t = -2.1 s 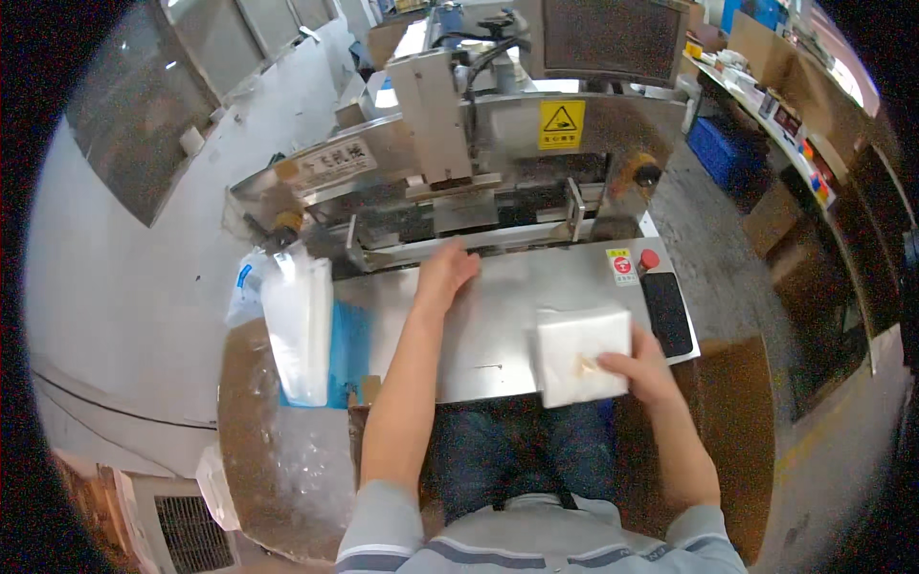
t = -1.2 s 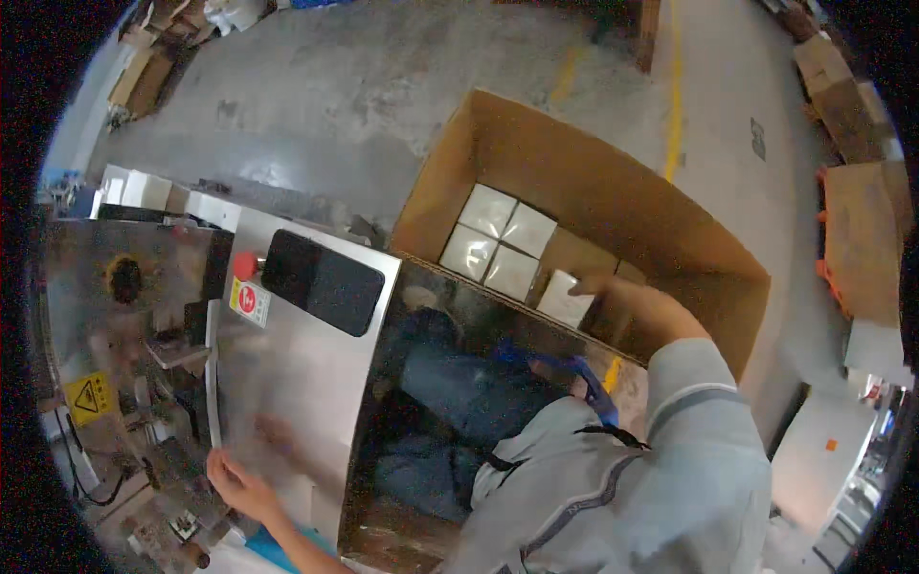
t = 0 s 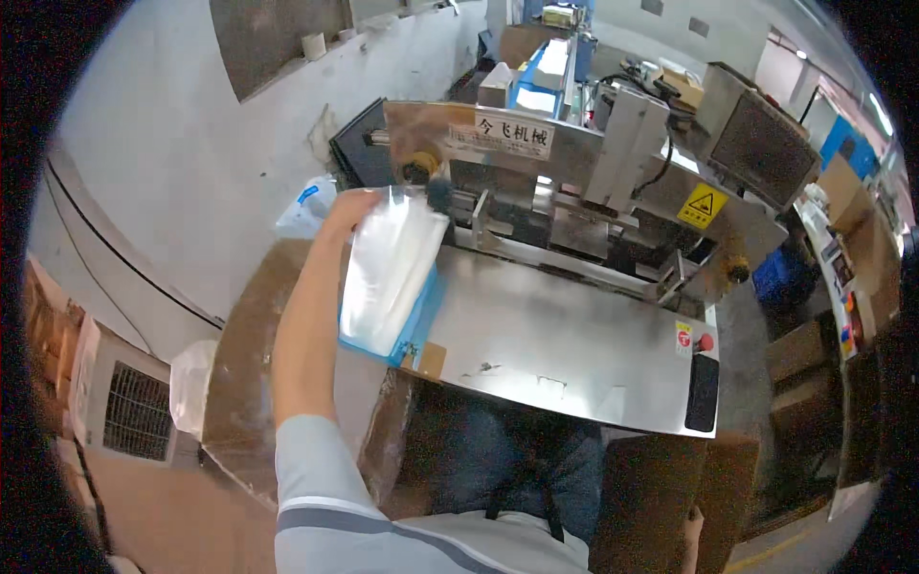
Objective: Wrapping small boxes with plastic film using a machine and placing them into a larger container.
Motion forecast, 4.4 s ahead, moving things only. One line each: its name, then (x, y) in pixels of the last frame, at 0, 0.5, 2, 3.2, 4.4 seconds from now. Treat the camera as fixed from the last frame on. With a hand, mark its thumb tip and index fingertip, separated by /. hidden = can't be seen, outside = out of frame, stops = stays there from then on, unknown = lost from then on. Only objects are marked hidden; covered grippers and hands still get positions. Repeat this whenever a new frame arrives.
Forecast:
clear plastic bag: (382, 258) (366, 269) (585, 390) (560, 293) hidden
left hand: (384, 195)/(382, 203) (355, 231)/(350, 233) (563, 376)/(554, 373) (572, 368)/(557, 329) unknown
right hand: (691, 509)/(697, 503) (707, 477)/(718, 464) (617, 405)/(622, 398) (584, 274)/(595, 245) (602, 261)/(608, 237)

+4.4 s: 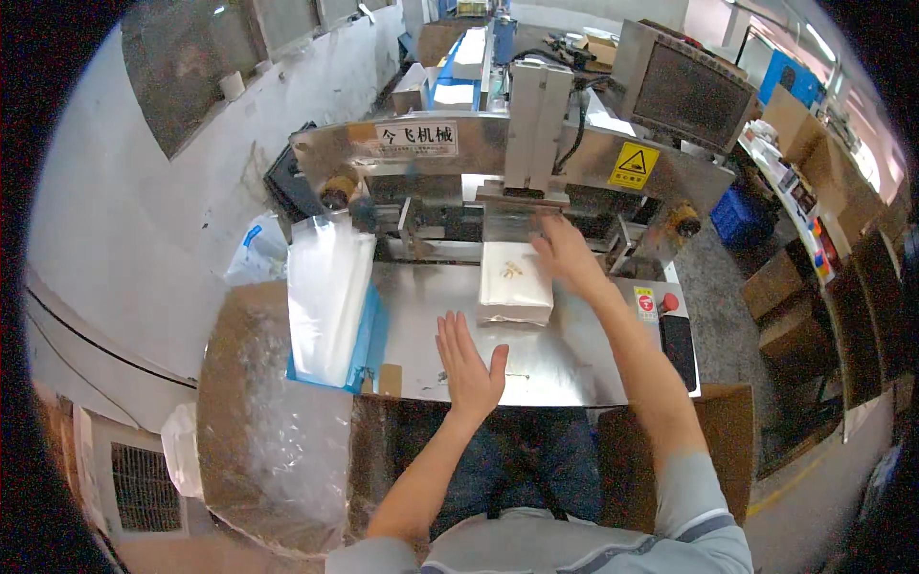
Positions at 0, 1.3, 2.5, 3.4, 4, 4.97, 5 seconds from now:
white wrapped tissue pack: (515, 281) (551, 373) (627, 512) hidden hidden hidden hidden
clear plastic bag: hidden hidden hidden hidden (318, 304) (545, 401) (543, 402)
right hand: (536, 246)/(539, 219) (582, 369)/(585, 332) (633, 509)/(647, 493) (666, 478)/(664, 471) (707, 409)/(714, 389) (560, 410)/(567, 402) (563, 408)/(569, 400)

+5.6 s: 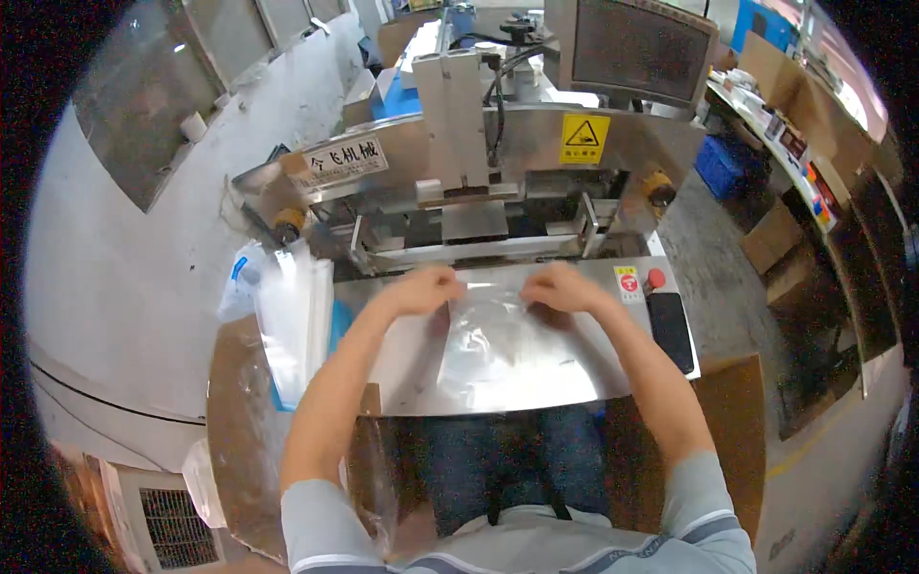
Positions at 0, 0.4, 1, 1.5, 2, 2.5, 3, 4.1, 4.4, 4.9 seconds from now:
white wrapped tissue pack: hidden hidden hidden hidden (476, 278) (476, 278) (480, 278) (729, 420) (721, 458) (612, 510)
clear plastic bag: (485, 337) (474, 265) (475, 281) (476, 284) (482, 281) hidden hidden hidden hidden hidden
left hand: (464, 291)/(455, 294) (463, 235)/(447, 230) (510, 362)/(485, 334) (511, 363)/(485, 336) (478, 352)/(433, 329) (468, 352)/(430, 330) (455, 268)/(440, 267) (516, 270)/(505, 262) (484, 259)/(476, 255) (384, 393)/(369, 376)
right hand: (527, 296)/(532, 296) (507, 238)/(510, 235) (487, 256)/(499, 226) (484, 246)/(497, 222) (477, 228)/(490, 210) (541, 306)/(548, 281) (513, 284)/(527, 270) (724, 457)/(761, 412) (715, 474)/(734, 456) (608, 521)/(612, 513)

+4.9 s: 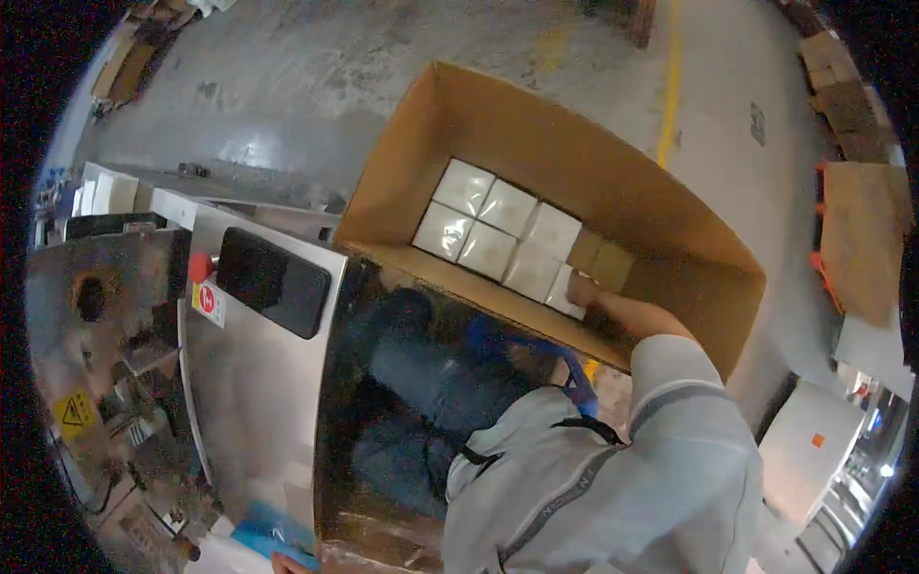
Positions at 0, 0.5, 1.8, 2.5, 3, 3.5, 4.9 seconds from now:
clear plastic bag: hidden hidden (341, 537) (319, 498) (259, 472) (220, 410) (217, 442)
left hand: (290, 563)/(281, 559) outside (334, 527)/(337, 520) (309, 513)/(311, 504) (236, 495)/(243, 486) (190, 424)/(194, 413) (277, 461)/(254, 471)
right hand: (578, 301)/(574, 288) (598, 263)/(593, 261) (317, 543)/(311, 534) (321, 479)/(317, 469) (224, 425)/(231, 413) (176, 385)/(178, 373) (179, 406)/(165, 394)

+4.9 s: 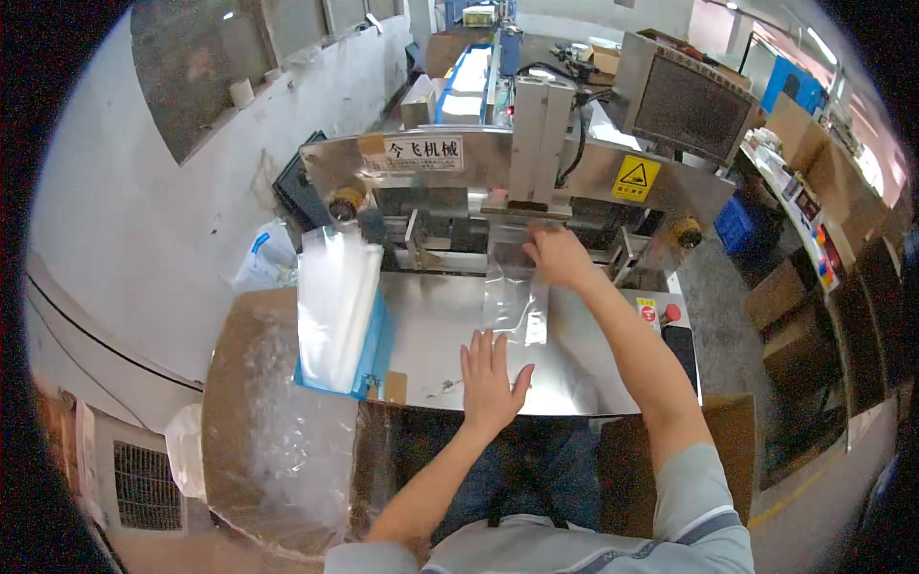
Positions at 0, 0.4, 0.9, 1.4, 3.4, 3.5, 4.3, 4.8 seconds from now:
white wrapped tissue pack: hidden (519, 292) (519, 292) (521, 289) (641, 556) (607, 535) hidden hidden
left hand: (533, 370)/(505, 339) (523, 365)/(487, 333) (516, 365)/(486, 334) (498, 279)/(485, 279) (469, 242)/(443, 254) (499, 262)/(461, 261) (480, 281)/(487, 276) (275, 306)/(280, 316)
right hand: (534, 252)/(538, 233) (535, 246)/(537, 229) (575, 328)/(578, 309) (541, 293)/(551, 287) (591, 535)/(603, 527) (597, 550)/(598, 548) (660, 520)/(664, 515) (708, 453)/(709, 453)

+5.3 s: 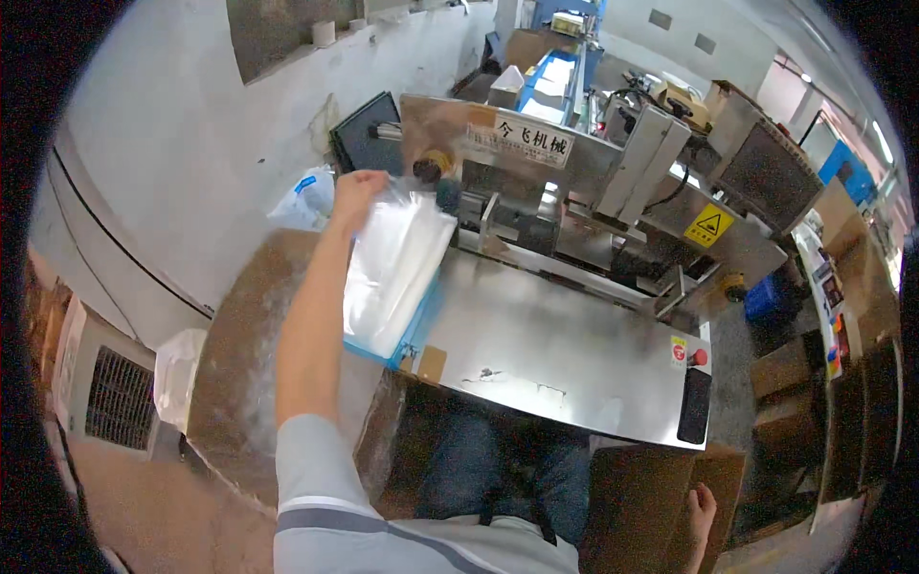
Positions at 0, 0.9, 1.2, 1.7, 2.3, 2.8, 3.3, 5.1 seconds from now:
clear plastic bag: (381, 244) (600, 453) (571, 447) (566, 446) (554, 314) (560, 299) (560, 303) hidden
left hand: (387, 176)/(388, 182) (590, 455)/(591, 442) (554, 430)/(545, 423) (547, 446)/(539, 443) (559, 265)/(549, 267) (563, 268)/(556, 245) (577, 378)/(558, 337) (552, 285)/(536, 281)
right hand: (698, 492)/(704, 484) (614, 455)/(615, 451) (614, 435)/(621, 429) (588, 472)/(593, 467) (603, 292)/(604, 293) (578, 282)/(586, 259) (576, 278)/(586, 251) (596, 311)/(601, 304)

